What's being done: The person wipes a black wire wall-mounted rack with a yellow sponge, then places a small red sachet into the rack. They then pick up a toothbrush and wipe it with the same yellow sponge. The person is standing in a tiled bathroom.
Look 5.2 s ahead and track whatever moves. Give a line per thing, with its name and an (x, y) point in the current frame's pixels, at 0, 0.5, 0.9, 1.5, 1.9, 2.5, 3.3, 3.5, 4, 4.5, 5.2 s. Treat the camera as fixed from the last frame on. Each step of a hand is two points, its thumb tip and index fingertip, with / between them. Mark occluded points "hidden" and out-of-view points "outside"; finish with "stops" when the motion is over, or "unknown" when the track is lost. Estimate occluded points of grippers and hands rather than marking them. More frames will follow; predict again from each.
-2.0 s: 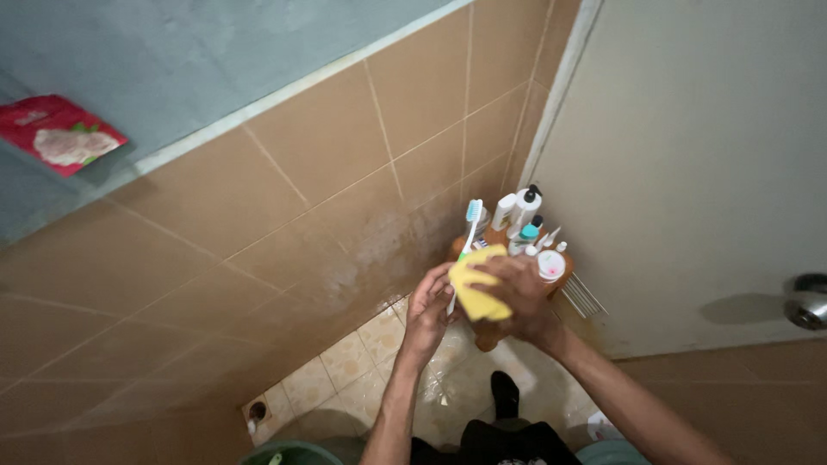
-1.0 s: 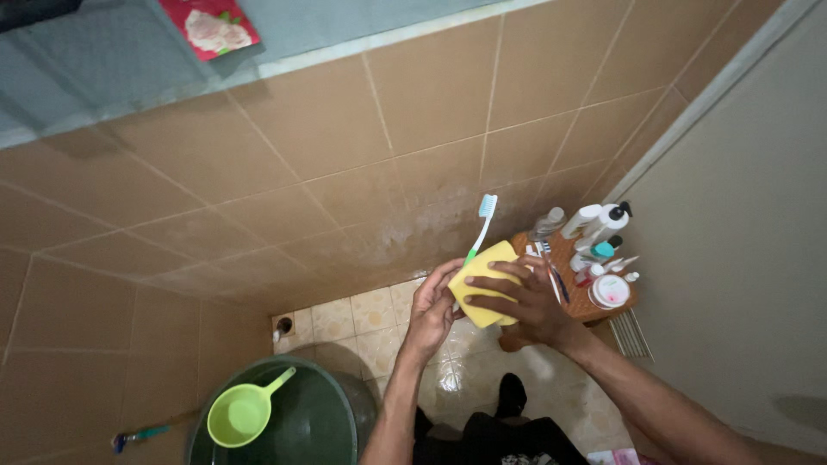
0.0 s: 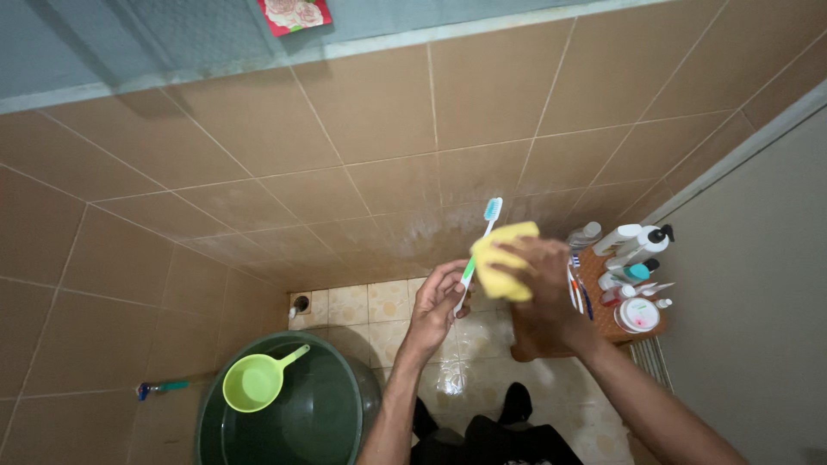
white and green toothbrush: (476, 253) (470, 250) (471, 251) (479, 254) (484, 254) (489, 257) (541, 259) (552, 258) (556, 260) (555, 256) (576, 265)
yellow sponge cloth: (505, 261) (506, 249) (501, 262) (514, 257) (518, 256) (520, 262) (576, 270) (560, 294) (560, 300) (558, 296) (616, 284)
left hand: (463, 287)/(468, 263) (460, 285)/(463, 258) (461, 286)/(466, 261) (467, 287)/(473, 264) (470, 288)/(477, 264) (475, 290)/(482, 266) (521, 288)/(531, 266) (526, 291)/(536, 266) (530, 291)/(540, 268) (527, 288)/(538, 266) (552, 292)/(564, 270)
right hand: (492, 297)/(488, 266) (500, 280)/(490, 253) (494, 297)/(486, 266) (505, 287)/(497, 259) (507, 283)/(501, 257) (511, 290)/(506, 262) (552, 301)/(561, 271) (542, 328)/(553, 291) (543, 330)/(547, 299) (543, 326)/(544, 298) (584, 314)/(600, 279)

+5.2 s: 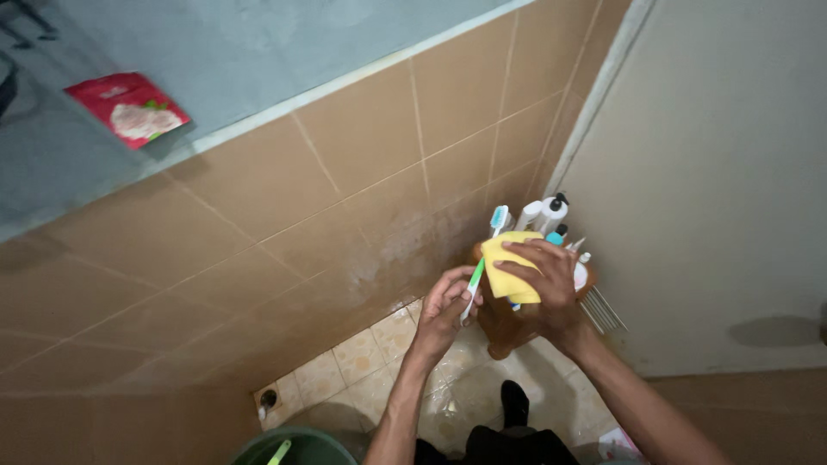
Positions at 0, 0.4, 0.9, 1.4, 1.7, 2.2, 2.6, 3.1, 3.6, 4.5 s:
white and green toothbrush: (481, 262) (533, 261) (569, 268) (544, 255) (519, 259) (500, 262) (497, 262) (501, 264) (491, 264) (479, 274)
yellow sponge cloth: (513, 267) (568, 270) (603, 285) (560, 284) (549, 275) (529, 274) (526, 272) (530, 273) (516, 283) (508, 286)
left hand: (470, 294)/(474, 271) (516, 289)/(525, 265) (548, 295)/(560, 272) (523, 291)/(531, 265) (506, 291)/(511, 267) (491, 291)/(495, 266) (488, 292)/(492, 267) (491, 294)/(496, 269) (481, 300)/(485, 274) (471, 305)/(472, 278)
right hand: (502, 302)/(497, 269) (550, 295)/(551, 269) (589, 304)/(590, 281) (546, 307)/(550, 280) (530, 311)/(533, 276) (519, 306)/(516, 274) (520, 306)/(513, 274) (520, 307)/(517, 277) (513, 307)/(504, 286) (503, 316)/(494, 291)

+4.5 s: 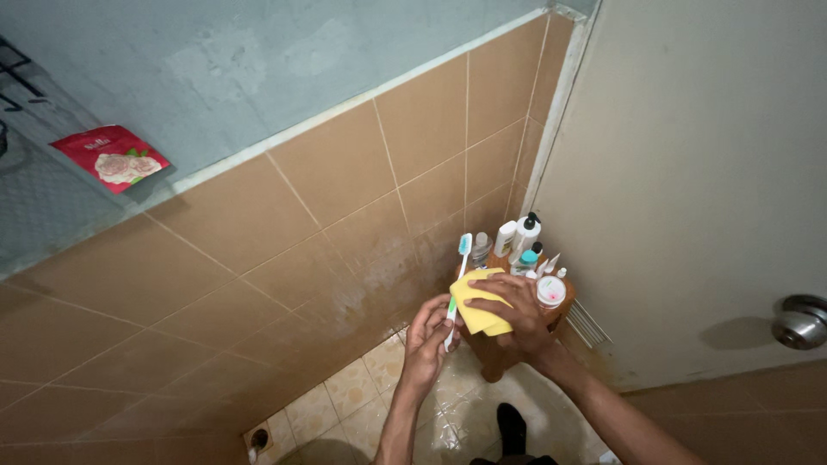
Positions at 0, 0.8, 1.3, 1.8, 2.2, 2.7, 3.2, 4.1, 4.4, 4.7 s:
white and green toothbrush: (456, 292) (466, 285) (456, 290) (449, 288) (454, 291) (466, 282) (453, 266) (448, 278) (449, 279) (443, 283)
left hand: (450, 322)/(450, 296) (458, 322)/(458, 295) (452, 320)/(453, 294) (443, 320)/(444, 294) (448, 320)/(450, 295) (457, 313)/(458, 288) (445, 300)/(446, 274) (442, 309)/(442, 284) stops
right hand: (479, 331)/(469, 306) (483, 339)/(473, 317) (477, 332)/(471, 308) (467, 342)/(458, 317) (470, 337)/(466, 310) (481, 333)/(475, 308) (478, 308)/(461, 291) (476, 307)/(459, 294) (478, 318)/(459, 302) (469, 316)/(457, 296)

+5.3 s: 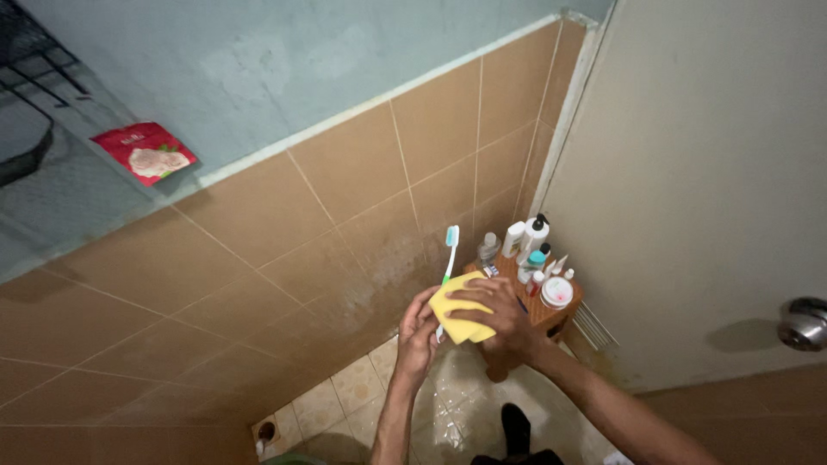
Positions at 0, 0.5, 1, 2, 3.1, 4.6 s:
white and green toothbrush: (446, 280) (454, 281) (451, 280) (443, 241) (416, 242) (353, 282)
yellow sponge cloth: (464, 307) (469, 311) (467, 298) (466, 246) (434, 254) (404, 302)
left hand: (439, 315)/(438, 288) (447, 319)/(446, 290) (446, 316)/(444, 290) (441, 280)/(437, 252) (416, 288)/(410, 264) (362, 287)/(371, 278)
right hand: (468, 323)/(452, 309) (474, 337)/(459, 317) (471, 319)/(454, 300) (455, 279)/(451, 253) (441, 285)/(419, 264) (411, 330)/(392, 316)

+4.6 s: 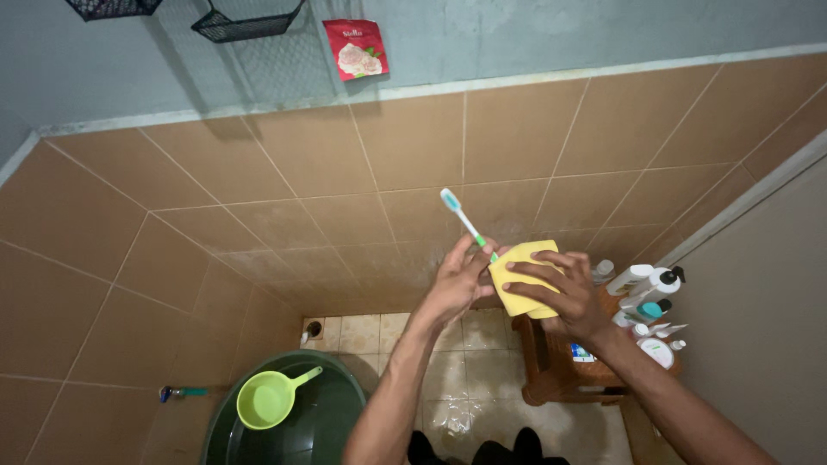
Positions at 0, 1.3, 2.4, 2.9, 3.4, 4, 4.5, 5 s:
white and green toothbrush: (479, 239) (487, 210) (489, 215) (492, 209) (499, 212) stops
yellow sponge cloth: (526, 279) (518, 259) (503, 295) (510, 291) (515, 283) (527, 275) (515, 293) (514, 299)
left hand: (487, 247)/(497, 243) (492, 225)/(508, 218) (491, 227)/(507, 219) (494, 221)/(510, 213) (506, 228)/(515, 226) (511, 227)/(522, 221) (507, 228)/(521, 218) (502, 228)/(518, 213)
right hand: (518, 308)/(509, 286) (518, 309)/(497, 283) (502, 330)/(483, 313) (513, 329)/(490, 310) (515, 323)/(494, 307) (515, 321)/(501, 301) (515, 333)/(497, 310) (519, 334)/(496, 320)

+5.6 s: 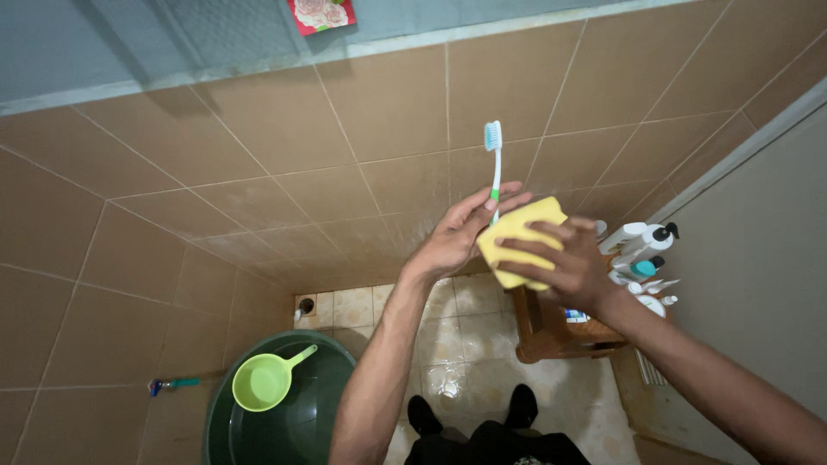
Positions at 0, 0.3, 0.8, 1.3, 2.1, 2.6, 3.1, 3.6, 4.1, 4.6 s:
white and green toothbrush: (495, 191) (495, 194) (493, 195) (488, 193) (476, 180) (472, 189) (480, 197) (482, 197) (481, 198) (474, 195)
yellow sponge cloth: (522, 243) (511, 275) (512, 270) (521, 250) (510, 287) (516, 286) (519, 254) (519, 250) (522, 248) (521, 255)
left hand: (493, 201)/(520, 184) (491, 203)/(514, 189) (496, 210)/(516, 198) (496, 205)/(505, 199) (480, 192)/(497, 175) (469, 192)/(488, 171) (480, 205)/(497, 183) (483, 207)/(497, 189) (485, 208)/(499, 190) (479, 207)/(492, 188)
right hand: (515, 287)/(499, 272) (511, 310)/(492, 299) (514, 306)/(495, 292) (519, 290)/(501, 281) (517, 317)/(495, 294) (518, 312)/(499, 289) (522, 282)/(511, 248) (524, 277)/(512, 243) (529, 260)/(521, 226) (529, 261)/(521, 229)

